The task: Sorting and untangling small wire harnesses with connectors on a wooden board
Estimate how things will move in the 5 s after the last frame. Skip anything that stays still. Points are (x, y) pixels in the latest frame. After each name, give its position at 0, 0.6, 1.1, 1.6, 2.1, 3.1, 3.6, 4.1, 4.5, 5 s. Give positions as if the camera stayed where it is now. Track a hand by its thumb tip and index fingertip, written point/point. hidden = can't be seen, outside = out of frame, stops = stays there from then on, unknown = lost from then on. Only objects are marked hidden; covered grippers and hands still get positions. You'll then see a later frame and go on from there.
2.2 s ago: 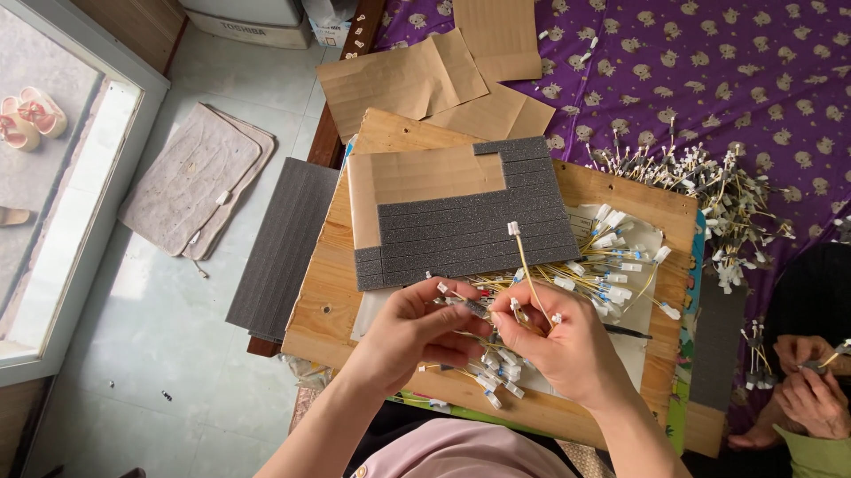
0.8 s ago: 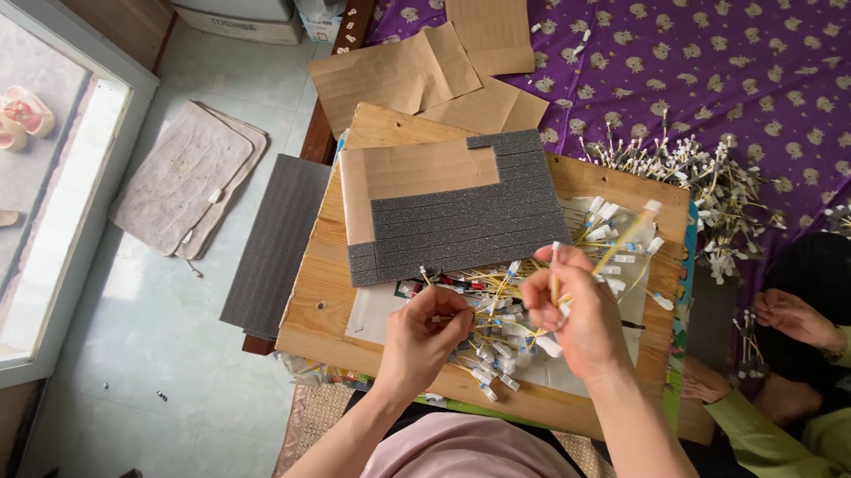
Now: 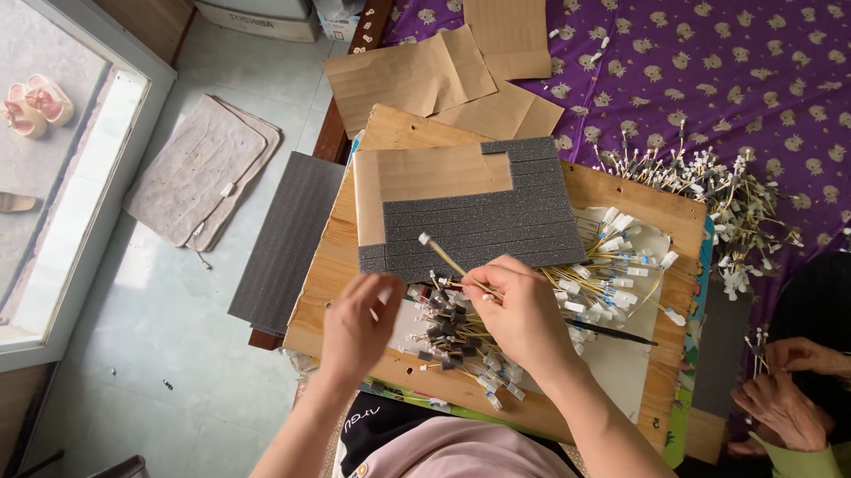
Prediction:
yellow wire harness with white connectors: (481, 287) (477, 292) (483, 292) (484, 293) (494, 317) (491, 329) (480, 330) hidden hidden hidden
small bunch of yellow wire harnesses: (465, 274) (486, 273) (495, 271) (493, 277) (516, 277) (515, 291) (578, 276) (489, 291) (493, 298) (500, 301)
small gray foam strip: (372, 251) (369, 263) (467, 302) (464, 299) (485, 322) (479, 332) hidden hidden hidden hidden
left hand: (401, 290)/(404, 287) (371, 272)/(357, 261) (468, 313)/(457, 321) (472, 294)/(464, 296) (466, 308)/(484, 307) (481, 346)/(474, 270) (455, 328)/(469, 321) (381, 278)/(370, 248) (384, 278)/(368, 272) (385, 276)/(370, 270)
right hand: (471, 290)/(464, 283) (482, 296)/(479, 288) (485, 299)/(477, 293) (486, 305)/(480, 296) (498, 315)/(499, 321) (493, 330)/(500, 345) (550, 284)/(564, 228) (495, 289)/(474, 283) (492, 294)/(479, 289) (497, 310)/(481, 285)

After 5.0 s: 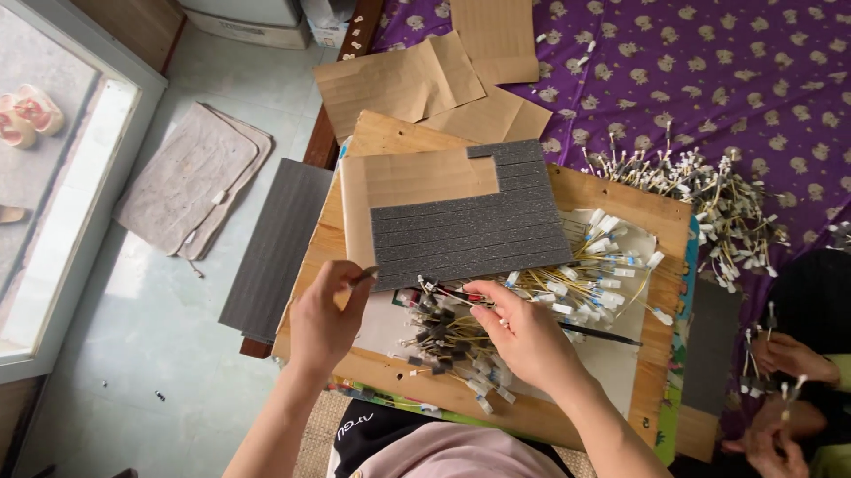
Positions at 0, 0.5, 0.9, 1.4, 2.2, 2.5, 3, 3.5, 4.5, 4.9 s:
small bunch of yellow wire harnesses: (487, 304) (487, 306) (485, 304) (492, 319) (490, 337) (493, 333) (542, 327) (516, 315) (469, 295) (472, 298)
small gray foam strip: (364, 275) (443, 309) (441, 299) (452, 295) (444, 326) (448, 332) hidden hidden hidden hidden
left hand: (373, 282)/(358, 276) (458, 306)/(457, 311) (458, 296)/(452, 305) (404, 283)/(454, 293) (412, 296)/(436, 289) (450, 349)/(452, 305) (447, 331)/(447, 330) (462, 320)/(464, 317) (363, 294)/(362, 285) (371, 304)/(359, 300)
right hand: (483, 313)/(468, 289) (480, 309)/(465, 292) (477, 309)/(463, 292) (477, 319)/(477, 325) (470, 337)/(475, 346) (469, 331)/(470, 344) (557, 300)/(532, 275) (471, 302)/(464, 257) (465, 301)/(468, 294) (469, 306)/(466, 301)

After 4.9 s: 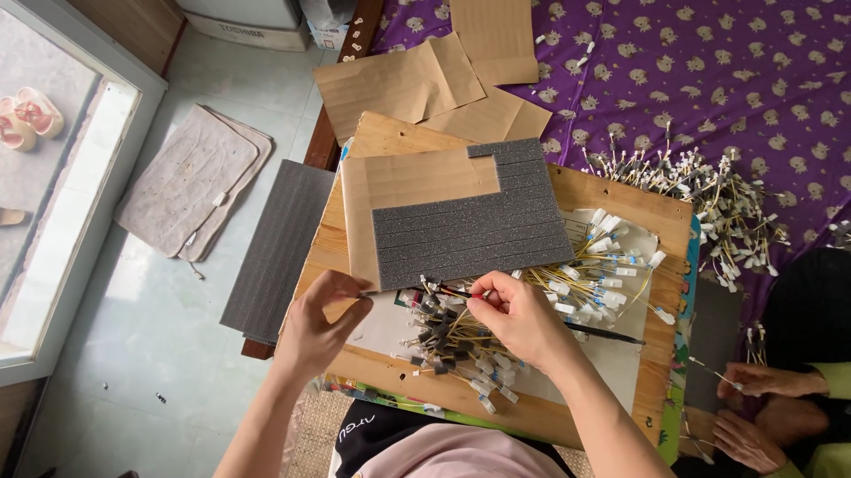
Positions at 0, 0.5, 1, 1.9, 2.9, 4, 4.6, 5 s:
small bunch of yellow wire harnesses: (476, 297) (478, 297) (477, 295) (496, 325) (493, 330) hidden hidden hidden
yellow wire harness with white connectors: hidden hidden hidden hidden hidden (680, 332) (484, 296) (483, 301)
yellow wire harness with white connectors: hidden hidden hidden hidden hidden (702, 345) (510, 304) (505, 311)
small gray foam strip: (363, 292) (459, 304) (450, 296) (478, 324) hidden hidden hidden hidden
small gray foam strip: hidden hidden hidden (396, 215) (396, 215) (387, 217) (369, 248) (459, 308)
left hand: (376, 304)/(364, 300) (461, 314)/(431, 313) (461, 292)/(445, 317) (475, 335)/(473, 313) (477, 344)/(484, 304) (390, 236)/(377, 220) (385, 253)/(368, 251) (460, 316)/(447, 325)
right hand: (474, 306)/(470, 301) (475, 306)/(468, 303) (478, 312)/(471, 294) (495, 327)/(493, 336) (495, 344)/(492, 356) (691, 342)/(671, 339) (485, 303)/(479, 302) (487, 310)/(475, 285)

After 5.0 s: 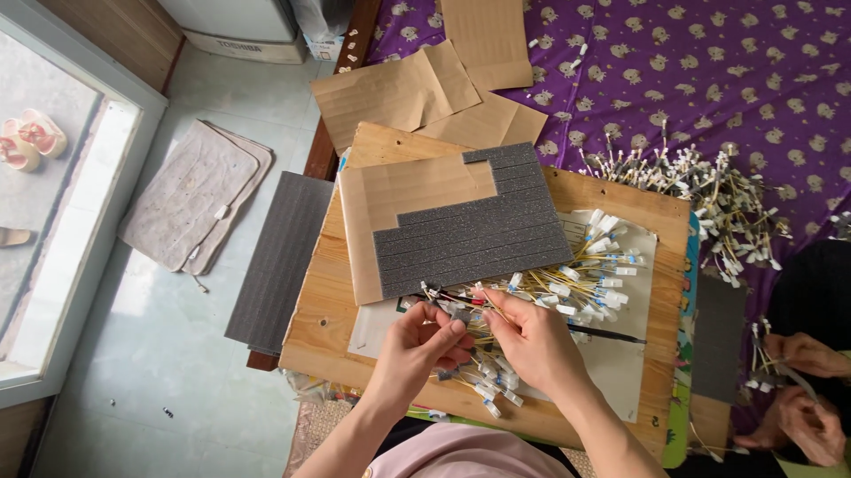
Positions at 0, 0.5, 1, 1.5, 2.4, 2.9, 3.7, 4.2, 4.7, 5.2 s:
yellow wire harness with white connectors: (483, 307) (483, 308) (485, 305) (489, 321) (475, 331) hidden hidden hidden hidden hidden
yellow wire harness with white connectors: (505, 316) (509, 319) (529, 328) (540, 337) (528, 308) (464, 302) (469, 305) stops
small gray foam strip: (459, 316) (455, 308) (466, 301) (474, 324) hidden hidden hidden hidden hidden hidden
small gray foam strip: hidden hidden hidden (387, 237) (387, 237) (387, 237) (382, 237) (375, 244) (445, 318) (450, 311)
left hand: (460, 323)/(448, 333) (465, 305)/(452, 320) (427, 300)/(476, 317) (475, 336)/(469, 296) (461, 340)/(459, 316) (387, 268)/(389, 262) (390, 248)/(374, 243) (391, 251)/(368, 239) (443, 329)/(441, 331) (458, 311)/(457, 320)
right hand: (487, 316)/(474, 291) (488, 317)/(473, 294) (491, 313)/(484, 314) (496, 323)/(493, 335) (515, 321)/(504, 290) (459, 301)/(451, 294) (468, 310)/(454, 287) (467, 311)/(467, 279) (473, 310)/(464, 290) (475, 313)/(464, 291)

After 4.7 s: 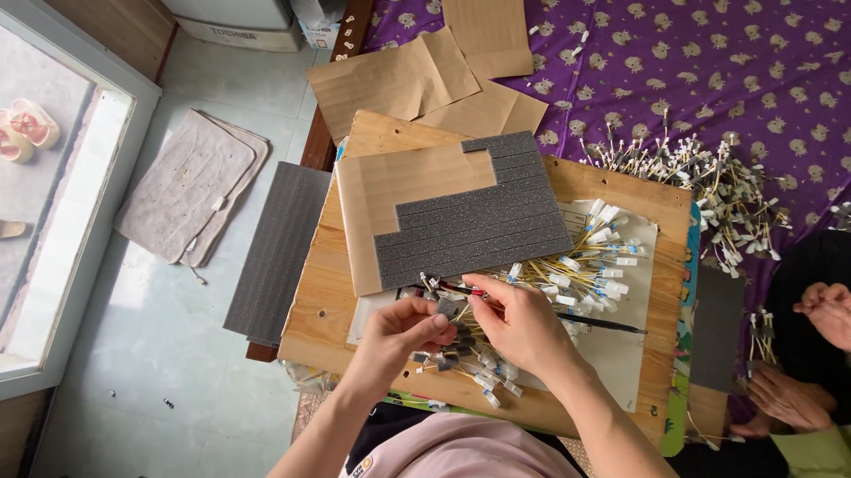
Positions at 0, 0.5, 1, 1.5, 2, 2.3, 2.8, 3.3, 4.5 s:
gray foam sheet on brown backing: (453, 214) (453, 214) (453, 214) (453, 214) (453, 214) (453, 214) (453, 214) (441, 189) (447, 198)
yellow wire harness with white connectors: (476, 295) (472, 296) (481, 304) (482, 319) (488, 329) (483, 335) hidden hidden hidden
small gray foam strip: (445, 308) (450, 301) (463, 288) (466, 320) (468, 334) hidden hidden hidden hidden
left hand: (443, 319)/(441, 321) (458, 302)/(457, 310) (416, 281)/(465, 296) (453, 316)/(457, 284) (456, 342)/(451, 288) (471, 346)/(466, 306) (430, 318)/(435, 314) (407, 280)/(405, 245) (401, 288)/(404, 256)
right hand: (473, 301)/(464, 280) (475, 304)/(464, 281) (483, 312)/(479, 318) (487, 327)/(483, 331) (486, 335)/(489, 343) (486, 335)/(479, 342) (584, 255)/(562, 250) (534, 267)/(541, 257) (595, 263)/(598, 287)

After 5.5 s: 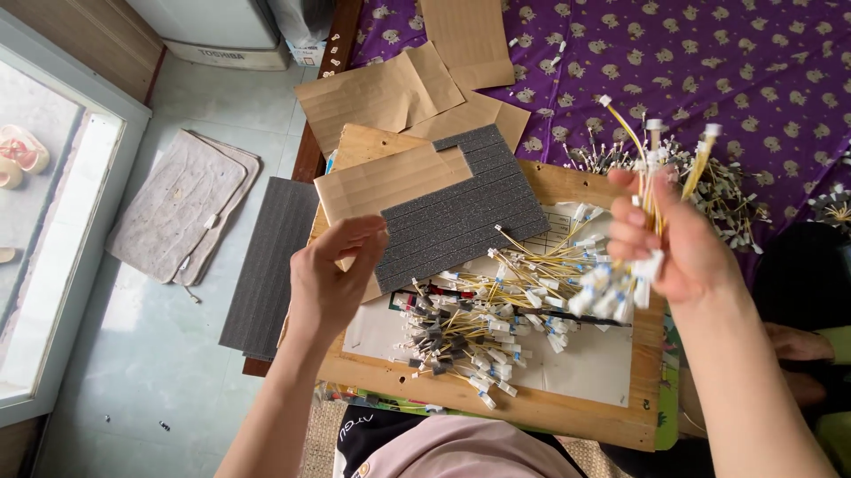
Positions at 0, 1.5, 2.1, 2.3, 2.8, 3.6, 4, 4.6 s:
large bunch of yellow wire harnesses: (648, 212) (515, 305) (491, 295) (487, 293) (490, 294) (493, 297) (505, 303) (519, 310)
small gray foam strip: hidden hidden (375, 251) (371, 252) (446, 303) (442, 302) (453, 309) (455, 311)
left hand: (382, 239)/(385, 228) (391, 247)/(400, 230) (380, 259)/(365, 256) (380, 260)/(359, 250) (444, 313)/(434, 319) (447, 294)/(432, 306) (406, 280)/(461, 293) (417, 287)/(437, 266)
right hand: (664, 170)/(612, 186) (473, 304)/(466, 306) (455, 282)/(449, 279) (461, 292)/(462, 286) (464, 298)/(458, 294) (459, 297)/(460, 296) (468, 310)/(471, 311) (475, 316)/(472, 317)

